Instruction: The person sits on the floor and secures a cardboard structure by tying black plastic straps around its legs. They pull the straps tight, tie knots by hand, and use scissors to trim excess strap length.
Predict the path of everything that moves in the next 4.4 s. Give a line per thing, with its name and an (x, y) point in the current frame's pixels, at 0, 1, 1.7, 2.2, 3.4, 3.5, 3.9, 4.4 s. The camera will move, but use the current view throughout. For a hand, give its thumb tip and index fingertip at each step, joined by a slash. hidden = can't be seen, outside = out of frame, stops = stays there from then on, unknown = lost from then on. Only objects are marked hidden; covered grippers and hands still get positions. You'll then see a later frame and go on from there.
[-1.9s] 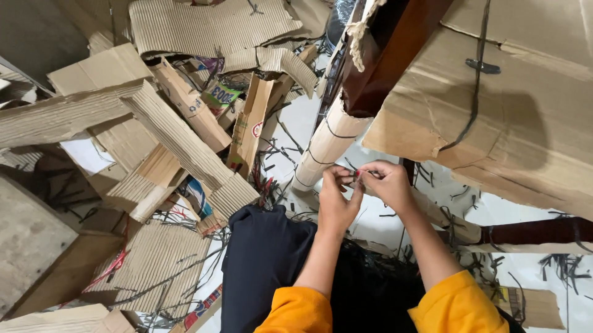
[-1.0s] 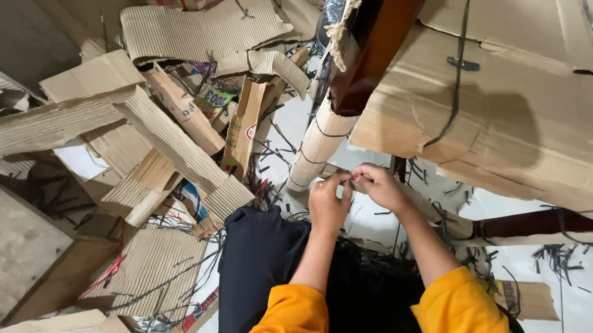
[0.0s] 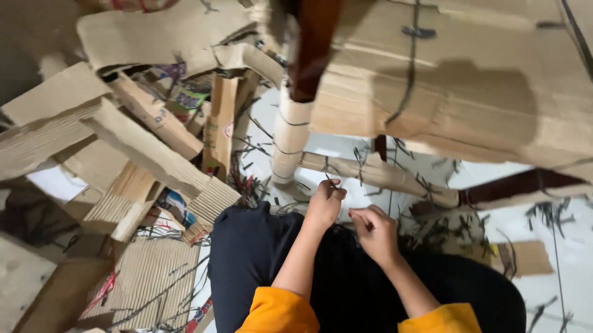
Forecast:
black-handled scissors: hidden hidden (380, 215) (386, 220) (434, 246) (433, 249) (421, 248) (426, 238)
black plastic strap: (327, 172) (327, 160) stops
left hand: (342, 189)/(338, 183) (349, 237)/(351, 230) (385, 204)/(390, 206) (391, 205)/(386, 220) (443, 198)/(451, 184) (442, 196)/(450, 186) (440, 191)/(446, 187) (436, 187)/(438, 186)
right hand: (352, 215)/(350, 212) (399, 230)/(400, 237) (383, 235)/(392, 235) (391, 247)/(402, 231) (446, 281)/(404, 281) (444, 276)/(403, 283) (425, 271)/(400, 289) (405, 253)/(418, 273)

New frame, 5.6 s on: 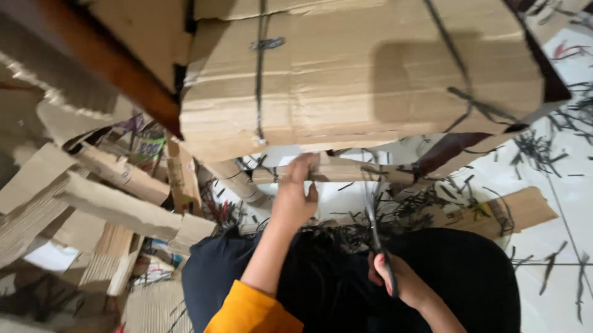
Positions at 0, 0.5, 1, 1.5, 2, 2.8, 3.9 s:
black-handled scissors: (375, 236) (352, 231) (341, 232) (327, 200) (333, 205) (338, 251) (292, 223)
black plastic strap: (275, 174) (275, 174) (275, 174) (275, 174) (275, 174) (275, 174) (263, 182)
left hand: (308, 188)/(317, 157) (308, 183)/(313, 153) (297, 170)/(302, 162) (297, 170)/(300, 169) (290, 176)/(297, 173) (257, 210)/(250, 158) (245, 201)/(260, 199)
right hand: (381, 252)/(381, 281) (358, 242)/(353, 273) (342, 243)/(350, 276) (330, 230)/(356, 221) (340, 236)/(360, 219) (340, 262)/(339, 270) (310, 225)/(314, 257)

